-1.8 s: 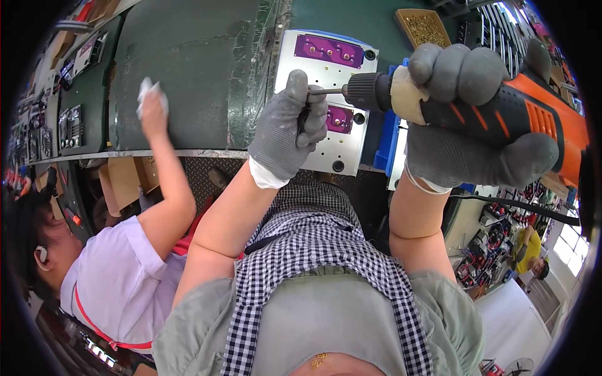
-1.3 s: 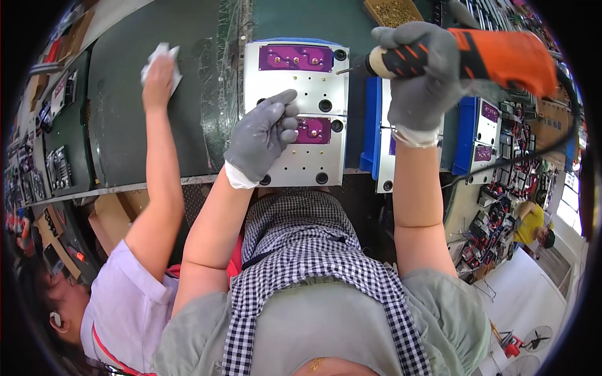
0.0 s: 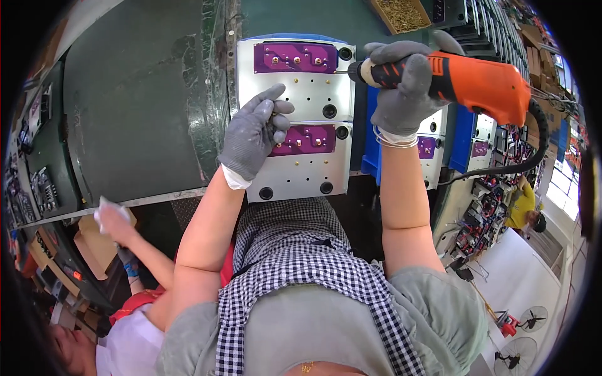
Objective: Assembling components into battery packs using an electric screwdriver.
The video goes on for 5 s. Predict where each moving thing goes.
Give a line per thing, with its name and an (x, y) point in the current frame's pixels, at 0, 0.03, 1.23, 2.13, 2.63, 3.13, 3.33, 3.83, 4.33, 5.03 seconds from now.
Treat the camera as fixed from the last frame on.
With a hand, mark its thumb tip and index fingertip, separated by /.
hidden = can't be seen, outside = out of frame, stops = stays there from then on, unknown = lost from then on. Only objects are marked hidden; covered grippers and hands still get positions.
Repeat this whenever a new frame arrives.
orange and black electric screwdriver: (444, 78) (443, 79) (467, 100) outside outside (446, 140) (481, 220) (480, 244) (439, 193) (434, 195)
left hand: (265, 99)/(281, 88) (266, 99)/(281, 89) (260, 79)/(285, 92) (254, 110)/(265, 91) (222, 115)/(230, 113) (250, 109)/(278, 118) (271, 123)/(307, 136) (298, 168)/(332, 161) (291, 167)/(302, 152) (307, 167)/(313, 149)
right hand: (413, 51)/(432, 33) (412, 50)/(430, 34) (523, 144)/(428, 74) outside (258, 1)/outside (509, 179)/outside (513, 265)/(529, 145) (499, 248)/(456, 215) (417, 198)/(441, 139) (408, 180)/(427, 152)

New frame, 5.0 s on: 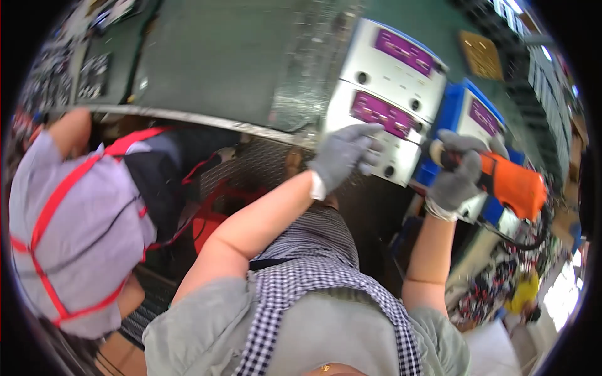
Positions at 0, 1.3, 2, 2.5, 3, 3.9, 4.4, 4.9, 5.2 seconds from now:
orange and black electric screwdriver: (489, 174) (494, 165) (489, 169) (454, 95) (468, 109) (480, 126) (488, 114) (451, 81) (438, 87)
left hand: (368, 137)/(376, 128) (365, 117)/(367, 129) (319, 110)/(333, 130) (323, 142)/(339, 137) (308, 110)/(332, 110) (311, 91)/(331, 110) (312, 87)/(333, 99) (316, 115)/(332, 108) (307, 111)/(319, 113)
right hand: (471, 148)/(485, 136) (504, 176)/(492, 103) (500, 200)/(508, 80) (416, 71)/(453, 48) (479, 103)/(479, 44) (503, 149)/(504, 46) (523, 126)/(501, 40) (425, 59)/(452, 37) (403, 67)/(433, 43)

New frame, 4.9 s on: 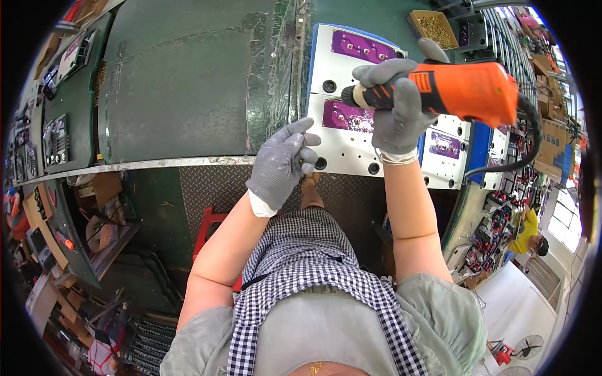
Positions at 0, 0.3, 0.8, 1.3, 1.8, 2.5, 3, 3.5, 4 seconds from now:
orange and black electric screwdriver: (428, 92) (415, 99) (443, 98) (512, 207) (521, 225) (517, 184) (514, 185) (521, 190) (532, 203)
left hand: (295, 133)/(308, 121) (285, 131)/(297, 129) (297, 115)/(311, 123) (336, 115)/(349, 143) (365, 128)/(363, 153) (426, 173)/(430, 170) (433, 167)/(431, 161) (440, 166)/(437, 166) (448, 152)/(446, 167)
right hand: (404, 81)/(423, 41) (382, 88)/(404, 49) (417, 74)/(424, 49) (520, 230)/(487, 172) (529, 244)/(504, 195) (520, 177)/(524, 165) (514, 178)/(515, 161) (519, 180)/(523, 166) (538, 215)/(538, 173)

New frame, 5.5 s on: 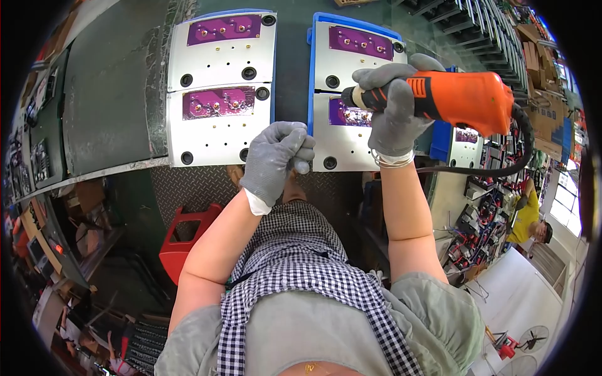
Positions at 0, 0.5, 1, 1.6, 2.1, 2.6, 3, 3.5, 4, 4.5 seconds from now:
orange and black electric screwdriver: (428, 97) (479, 122) (508, 135) (480, 65) (469, 69) (502, 66) (490, 53) (448, 8) (419, 3) outside
left hand: (296, 127)/(303, 126) (301, 101)/(315, 112) (329, 88)/(346, 109) (348, 79)/(353, 80) (352, 76)/(350, 83) (344, 35)/(349, 62) (333, 34)/(343, 53) (334, 52)/(346, 56) (330, 68)/(339, 68) (334, 49)/(338, 60)
right hand: (391, 77)/(409, 55) (500, 129)/(469, 58) (528, 146)/(512, 71) (464, 40)/(476, 40) (448, 39)/(466, 46) (523, 70)/(500, 31) (498, 41)/(492, 26) outside outside outside

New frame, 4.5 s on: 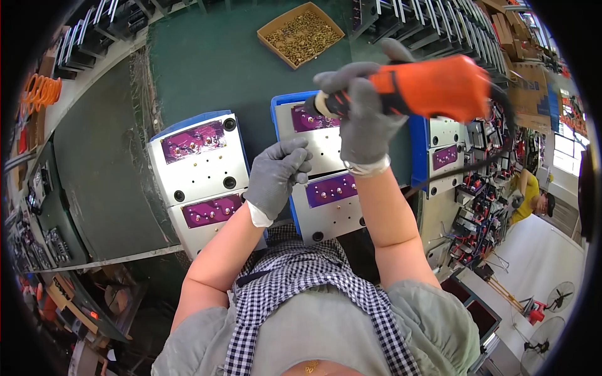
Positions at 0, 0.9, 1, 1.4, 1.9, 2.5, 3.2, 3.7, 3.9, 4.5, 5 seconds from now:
orange and black electric screwdriver: (400, 92) (533, 223) (533, 222) (532, 217) (526, 200) (507, 177) (503, 175) (500, 171) (517, 183) (523, 199) (519, 193)
left hand: (298, 142)/(304, 147) (453, 181)/(453, 191) (456, 181)/(456, 189) (459, 179)/(457, 187) (459, 168)/(453, 170) (443, 152)/(441, 150) (443, 154)/(443, 151) (427, 156)/(425, 155) (439, 165)/(433, 173) (444, 167)/(439, 175) (440, 163)/(437, 176)
right hand: (370, 84)/(383, 50) (538, 229)/(529, 204) (539, 227)/(529, 205) (534, 220)/(526, 200) (520, 191)/(518, 183) (498, 168)/(499, 161) (497, 169)/(496, 159) (492, 165)/(495, 152) (510, 178)/(512, 164) (524, 204)/(526, 167) (521, 199)/(521, 162)

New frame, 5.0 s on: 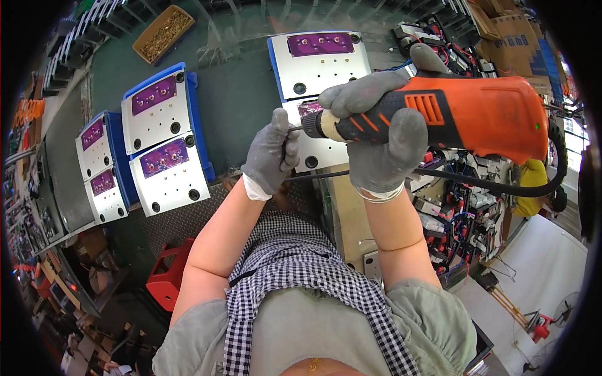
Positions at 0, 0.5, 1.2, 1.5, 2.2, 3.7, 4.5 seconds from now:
orange and black electric screwdriver: (425, 113) (381, 79) (362, 87) (366, 90) (353, 91) (460, 31) (485, 83)
purple circuit board: (321, 44) (321, 44) (321, 44) (321, 44) (321, 44) (321, 44) (344, 72)
left hand: (276, 111)/(296, 135) (280, 148)/(288, 139) (243, 120)/(262, 120) (269, 74)/(266, 67) (264, 65)/(268, 70) (307, 38)/(318, 50) (328, 60)/(332, 54)
right hand: (411, 115)/(412, 43) (337, 71)/(365, 41) (315, 79)/(345, 49) (329, 77)/(359, 57) (309, 77)/(360, 52) (464, 23)/outside (487, 69)/(485, 59)

